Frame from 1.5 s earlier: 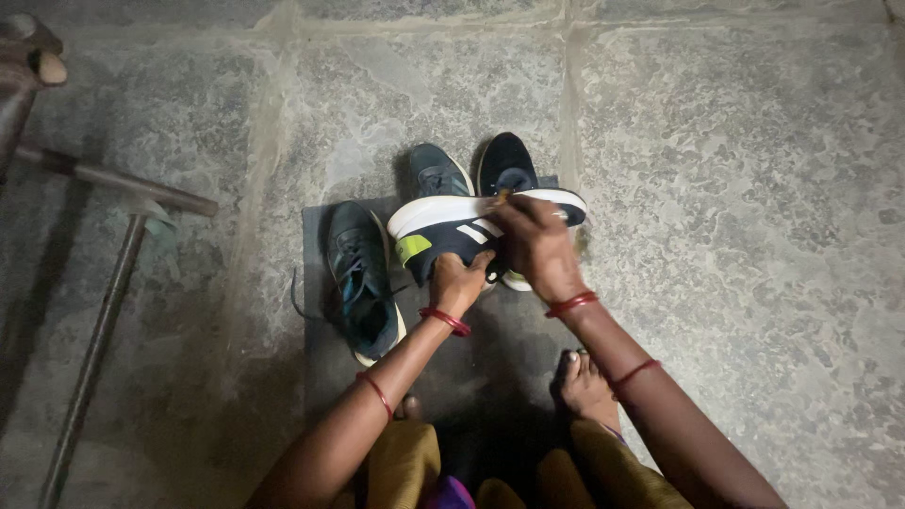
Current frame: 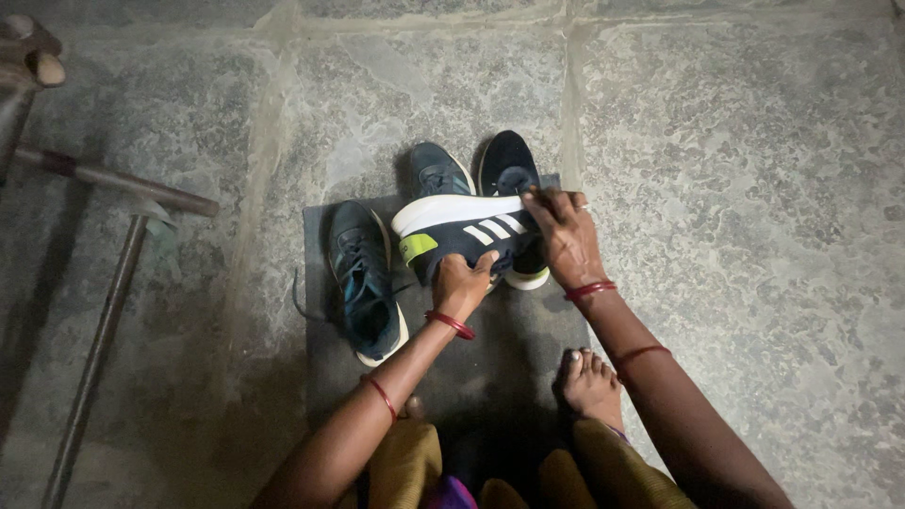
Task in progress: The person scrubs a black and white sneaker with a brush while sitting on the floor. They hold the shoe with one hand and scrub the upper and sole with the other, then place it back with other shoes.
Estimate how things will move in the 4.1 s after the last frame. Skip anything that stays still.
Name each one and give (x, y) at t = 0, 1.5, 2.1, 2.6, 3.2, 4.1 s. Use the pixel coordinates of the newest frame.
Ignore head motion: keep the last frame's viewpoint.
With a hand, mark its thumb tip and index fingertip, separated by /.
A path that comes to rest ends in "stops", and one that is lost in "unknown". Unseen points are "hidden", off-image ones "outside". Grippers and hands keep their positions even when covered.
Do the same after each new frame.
small dark scrubbing brush: (534, 197) (524, 199) (495, 171) (550, 190) (472, 196) (544, 194)
right hand: (550, 218)/(527, 193) (519, 213)/(510, 196) (524, 181)/(504, 165) (558, 210)/(542, 194) (479, 215)/(457, 196) (552, 219)/(533, 201)

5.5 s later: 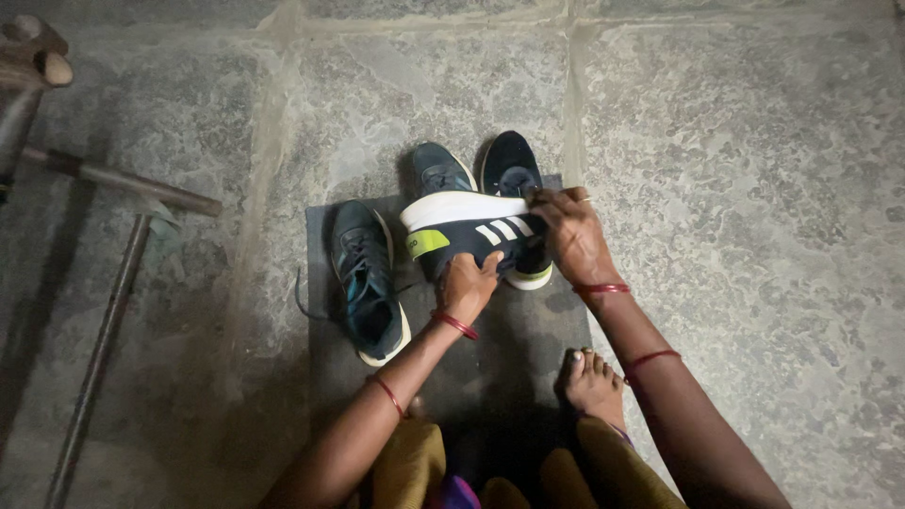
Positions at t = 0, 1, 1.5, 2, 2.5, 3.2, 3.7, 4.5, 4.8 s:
dark sneaker with white stripes and lime heel: (489, 232) (486, 228) (484, 229) (484, 227) (482, 225) (483, 223) (489, 208) (511, 228) (508, 226)
small dark scrubbing brush: (539, 199) (574, 202) (557, 194) (582, 209) (567, 203) (568, 201) (613, 209) (613, 193) (587, 194)
left hand: (502, 255)/(481, 276) (497, 252)/(473, 272) (497, 253)/(472, 274) (495, 252)/(471, 272) (492, 249)/(467, 273) (495, 246)/(470, 267) (482, 226)/(479, 238) (487, 240)/(486, 226) (479, 230)/(483, 221)
right hand: (556, 217)/(531, 203) (585, 227)/(566, 203) (577, 217)/(554, 190) (589, 230)/(581, 210) (578, 223)/(566, 200) (581, 222)/(568, 200) (623, 214)/(626, 196) (618, 208)/(611, 182) (582, 222)/(574, 194)

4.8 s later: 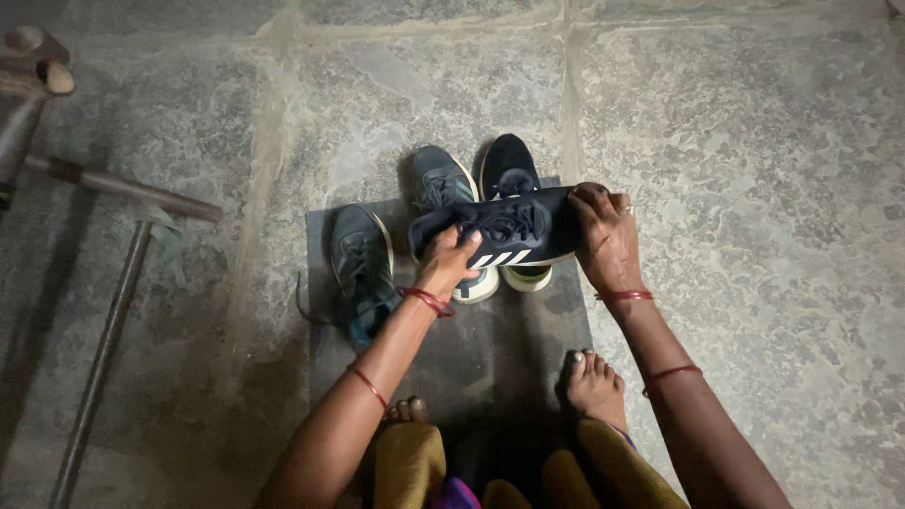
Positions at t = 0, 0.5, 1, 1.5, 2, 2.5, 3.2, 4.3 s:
small dark scrubbing brush: (584, 197) (606, 204) (594, 243) (560, 271) (602, 242) (611, 254) (597, 239) (569, 221)
left hand: (478, 234)/(482, 224) (480, 232)/(484, 224) (477, 228)/(475, 223) (477, 227)/(476, 223) (478, 227)/(476, 221) (486, 236)/(463, 233) (489, 251)/(469, 236) (483, 235)/(458, 231)
right hand: (580, 225)/(571, 197) (612, 218)/(599, 192) (599, 244)/(591, 233) (565, 272)/(565, 263) (602, 239)/(607, 228) (612, 248)/(615, 239) (601, 240)/(605, 227) (572, 222)/(563, 203)

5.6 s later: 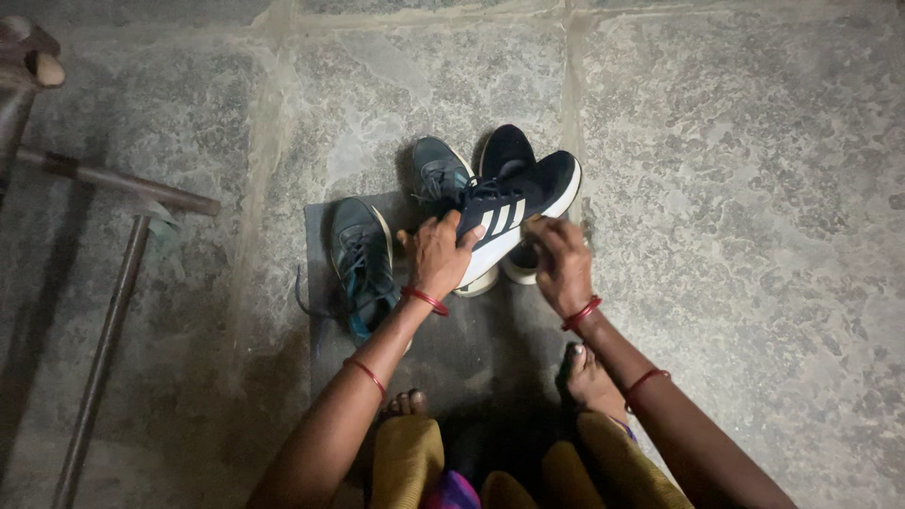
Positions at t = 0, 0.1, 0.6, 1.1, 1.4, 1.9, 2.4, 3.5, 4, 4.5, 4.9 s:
dark sneaker with white stripes and lime heel: (501, 218) (500, 219) (500, 217) (500, 219) (501, 218) (502, 220) (500, 224) (497, 211) (497, 208) stops
small dark scrubbing brush: (534, 232) (514, 250) (513, 249) (460, 305) (503, 257) (459, 289) (441, 305) (546, 204) (545, 241) (503, 260) (525, 218)
left hand: (481, 229)/(459, 226) (481, 230)/(460, 224) (479, 230)/(459, 220) (480, 228)/(462, 217) (480, 227)/(464, 221) (480, 232)/(464, 227) (477, 239)/(460, 232) (520, 200)/(499, 203) (511, 181)/(492, 186) (508, 169)/(487, 177) (506, 173)/(491, 184)
right hand: (547, 248)/(528, 225) (522, 264)/(504, 237) (529, 259)/(507, 241) (487, 316)/(454, 299) (515, 268)/(500, 249) (468, 306)/(448, 286) (449, 342)/(449, 336) (543, 209)/(539, 192) (584, 254)/(553, 239) (531, 283)/(496, 265) (539, 242)/(515, 226)

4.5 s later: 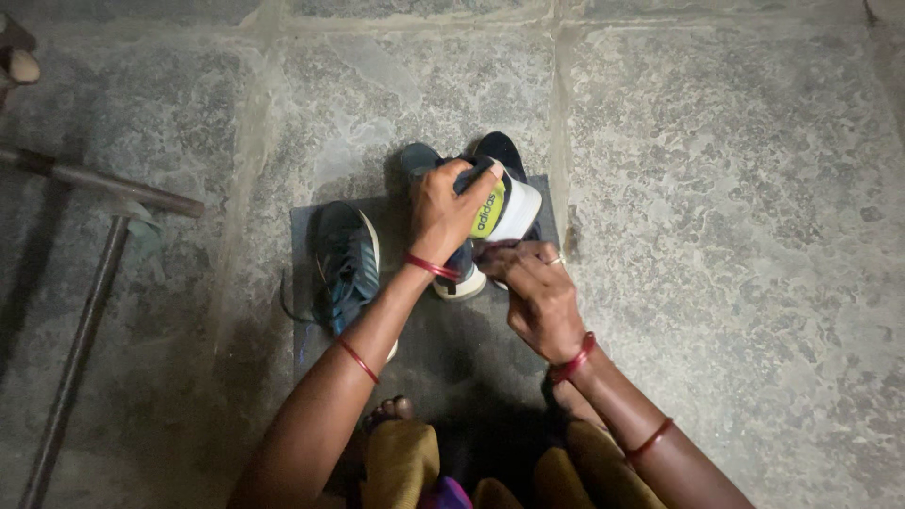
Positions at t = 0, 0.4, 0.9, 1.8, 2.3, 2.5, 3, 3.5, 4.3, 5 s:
dark sneaker with white stripes and lime heel: (486, 198) (485, 201) (483, 195) (482, 196) (480, 205) (479, 210) (474, 221) (473, 224) (483, 228) (484, 234)
small dark scrubbing brush: (493, 259) (516, 217) (521, 235) (507, 227) (521, 213) (553, 202) (519, 233) (503, 246) (543, 233) (494, 264)
left hand: (499, 168)/(478, 176) (498, 173)/(481, 183) (492, 168)/(470, 179) (490, 172)/(475, 185) (495, 188)/(480, 195) (487, 198)/(470, 209) (478, 245)/(461, 228) (468, 258)/(455, 243) (463, 285)/(450, 263) (459, 279)/(449, 263)
right hand: (521, 282)/(487, 264) (530, 242)/(506, 225) (540, 264)/(515, 249) (519, 265)/(482, 239) (542, 222)/(513, 211) (570, 219)/(548, 201) (537, 240)/(511, 225) (523, 261)/(498, 246) (549, 239)/(541, 221) (506, 284)/(485, 266)

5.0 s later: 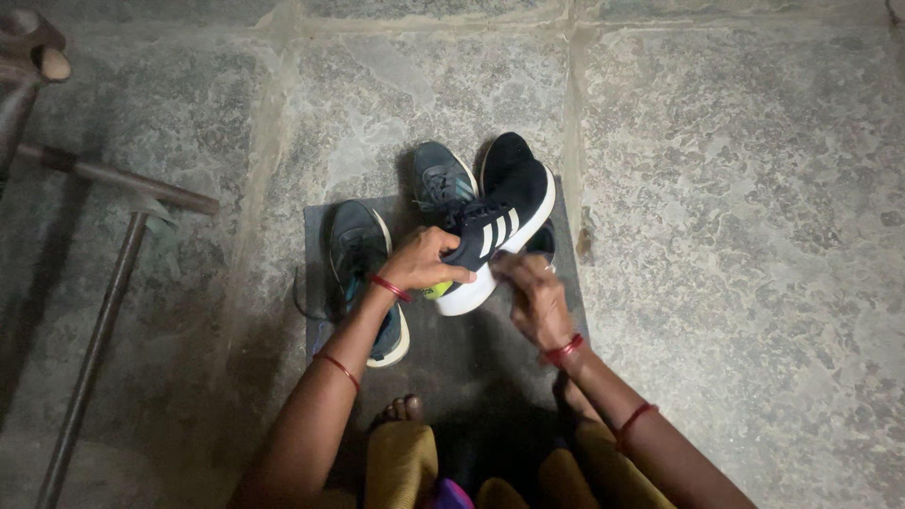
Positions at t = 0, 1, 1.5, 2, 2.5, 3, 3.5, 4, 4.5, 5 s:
small dark scrubbing brush: (505, 266) (532, 244) (490, 290) (502, 276) (516, 227) (511, 229) (498, 261) (493, 255) (491, 229) (528, 226)
right hand: (516, 287)/(496, 267) (545, 255)/(524, 240) (525, 304)/(485, 291) (514, 287)/(494, 272) (528, 239)/(510, 216) (520, 244)/(507, 223) (505, 268)/(487, 259) (507, 268)/(485, 251) (512, 260)/(483, 226) (540, 235)/(519, 213)

